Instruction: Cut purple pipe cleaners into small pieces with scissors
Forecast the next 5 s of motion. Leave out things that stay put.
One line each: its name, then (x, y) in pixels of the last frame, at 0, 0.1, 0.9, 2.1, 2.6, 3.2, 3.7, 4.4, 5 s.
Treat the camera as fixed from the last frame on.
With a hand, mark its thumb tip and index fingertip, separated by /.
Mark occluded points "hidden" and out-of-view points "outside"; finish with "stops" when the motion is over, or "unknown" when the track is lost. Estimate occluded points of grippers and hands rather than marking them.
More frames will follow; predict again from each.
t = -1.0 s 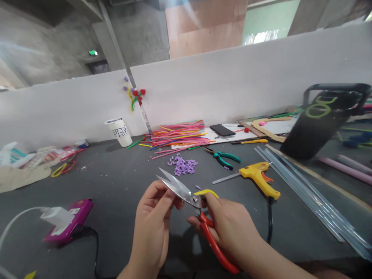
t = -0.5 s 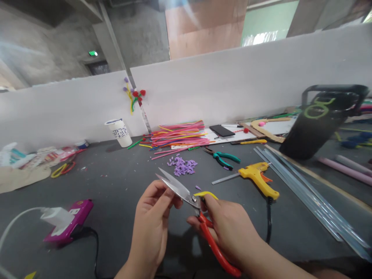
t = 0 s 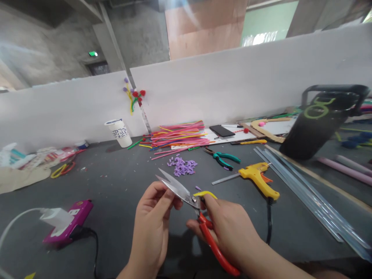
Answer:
scissors with red and yellow handles: (198, 208) (198, 208) (214, 182) (213, 177) (214, 178) (212, 187) (203, 203) (215, 185) (208, 191)
small purple pipe cleaner piece: hidden hidden (179, 184) (198, 190) stops
small purple pipe cleaner piece: hidden hidden hidden (176, 166) (195, 188) (202, 206) (177, 186) (201, 201) (178, 185)
left hand: (174, 191)/(174, 190) (174, 191)/(174, 190) (179, 187)/(179, 190) (180, 175)/(181, 179) (194, 187)/(194, 191) (204, 206)/(204, 214) (180, 190)/(179, 193) (197, 205)/(197, 213) (181, 190)/(181, 192)
right hand: (188, 220)/(202, 210) (188, 219)/(202, 210) (208, 187)/(215, 186) (221, 183)/(222, 180) (207, 189)/(208, 192) (201, 200)/(203, 202) (198, 221)/(197, 218) (201, 199)/(204, 201) (204, 208)/(206, 201)

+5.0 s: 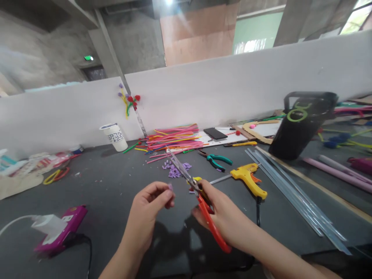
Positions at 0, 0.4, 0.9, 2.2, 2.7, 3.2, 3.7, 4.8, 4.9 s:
scissors with red and yellow handles: (198, 192) (194, 206) (191, 213) (191, 212) (190, 212) (197, 201) (202, 194) (194, 211) (194, 211)
small purple pipe cleaner piece: (170, 187) (156, 182) (150, 182) (150, 181) (148, 181) (165, 188) (199, 218) (154, 181) (154, 181)
left hand: (172, 192)/(172, 193) (157, 186)/(156, 185) (156, 187)/(155, 184) (154, 186)/(154, 184) (153, 186)/(154, 184) (167, 190)/(168, 193) (199, 217)/(202, 220) (159, 187)/(158, 186) (158, 187)/(158, 186)
right hand: (195, 208)/(196, 202) (189, 222)/(200, 212) (189, 230)/(199, 218) (189, 227)/(198, 217) (189, 228)/(199, 220) (190, 215)/(200, 219) (198, 210)/(202, 211) (192, 223)/(199, 215) (190, 225)/(200, 214)

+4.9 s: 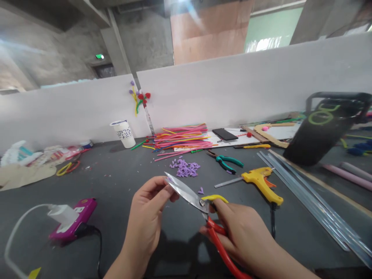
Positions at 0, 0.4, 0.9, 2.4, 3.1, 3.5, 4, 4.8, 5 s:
scissors with red and yellow handles: (206, 212) (206, 212) (205, 212) (214, 198) (208, 213) (208, 212) (208, 212) (207, 211) (215, 202)
small purple pipe cleaner piece: (168, 179) (168, 180) (166, 180) hidden (171, 182) (169, 181) (169, 181) (167, 181) (183, 187)
left hand: (173, 185)/(172, 184) (172, 184)/(172, 182) (171, 184)/(171, 181) (208, 216)/(215, 220) (177, 187)/(177, 187) (176, 187)/(176, 186) (176, 186)/(177, 186) (172, 187)/(172, 183) (184, 191)/(185, 194)
right hand: (202, 226)/(212, 216) (201, 225)/(213, 218) (201, 226)/(216, 222) (214, 212)/(217, 213) (207, 222)/(213, 215) (204, 223)/(213, 216) (204, 222)/(215, 216) (204, 222)/(219, 222) (204, 213)/(215, 220)

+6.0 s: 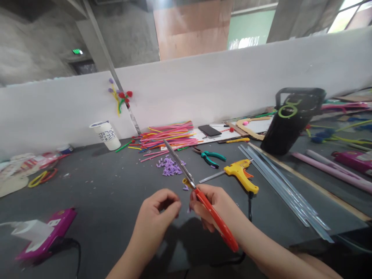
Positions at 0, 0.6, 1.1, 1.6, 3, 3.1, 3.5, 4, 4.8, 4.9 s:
scissors with red and yellow handles: (196, 191) (202, 185) (195, 196) (190, 201) (187, 207) (187, 207) (195, 198) (202, 187) (196, 194) (195, 194)
small purple pipe cleaner piece: (189, 209) (186, 205) (172, 195) (158, 185) (144, 182) (144, 182) (164, 188) (190, 210) (168, 195) (165, 193)
left hand: (179, 203)/(180, 213) (186, 211)/(186, 216) (186, 213)/(190, 216) (161, 188)/(160, 187) (150, 185)/(151, 185) (150, 185)/(151, 185) (165, 191)/(166, 194) (192, 213)/(193, 217) stops
right hand: (192, 208)/(194, 207) (190, 201)/(195, 203) (192, 211)/(193, 210) (182, 217)/(193, 212) (180, 219)/(196, 213) (180, 219)/(196, 213) (184, 207)/(195, 214) (190, 199)/(195, 202) (191, 209)/(195, 210) (189, 207)/(195, 209)

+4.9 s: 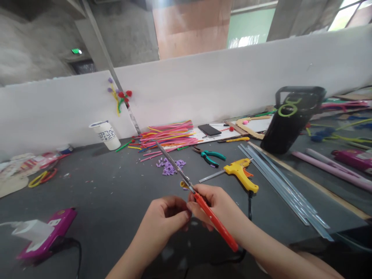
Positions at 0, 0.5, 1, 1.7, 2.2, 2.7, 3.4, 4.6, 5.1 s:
scissors with red and yellow handles: (195, 193) (191, 205) (190, 209) (190, 209) (193, 203) (195, 190) (199, 183) (213, 170) (203, 175)
small purple pipe cleaner piece: (165, 193) (150, 184) (146, 183) (145, 183) (153, 186) (168, 194) (189, 204) (194, 186) (194, 186)
small purple pipe cleaner piece: hidden hidden hidden hidden hidden hidden hidden (164, 171) (170, 186)
left hand: (191, 214)/(193, 216) (158, 189)/(158, 189) (154, 189)/(153, 186) (153, 188)/(154, 188) (155, 189)/(154, 190) (189, 211)/(189, 213) (189, 202)/(190, 207) (163, 175)/(167, 175) (172, 180)/(172, 185)
right hand: (189, 206)/(194, 208) (184, 224)/(197, 211) (182, 224)/(196, 211) (182, 222)/(197, 213) (183, 213)/(199, 217) (186, 204)/(191, 204) (185, 195)/(189, 197) (201, 173)/(209, 182) (194, 185)/(201, 189)

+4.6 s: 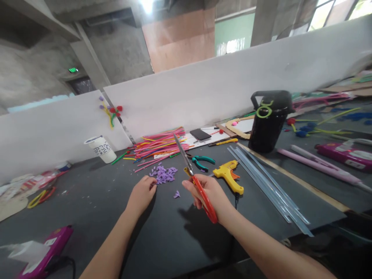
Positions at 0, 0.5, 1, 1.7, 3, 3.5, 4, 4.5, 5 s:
scissors with red and yellow handles: (193, 177) (186, 183) (178, 201) (169, 198) (174, 198) (174, 197) (169, 206) (173, 206) (172, 216)
small purple pipe cleaner piece: (155, 181) (160, 195) (172, 220) (164, 217) hidden (143, 197) (131, 198) (133, 194) (127, 198)
left hand: (154, 185)/(158, 185) (161, 190)/(162, 194) (173, 217)/(174, 219) (163, 218)/(165, 218) (166, 219)/(171, 219) (145, 202)/(145, 203) (137, 200)/(138, 199) (135, 197)/(134, 197) (128, 203)/(128, 201)
right hand: (181, 182)/(191, 190) (178, 193)/(184, 197) (172, 213)/(175, 215) (165, 213)/(168, 213) (174, 212)/(173, 212) (173, 213)/(175, 208) (177, 217)/(173, 206) (171, 220)/(180, 210) (169, 231)/(179, 220)

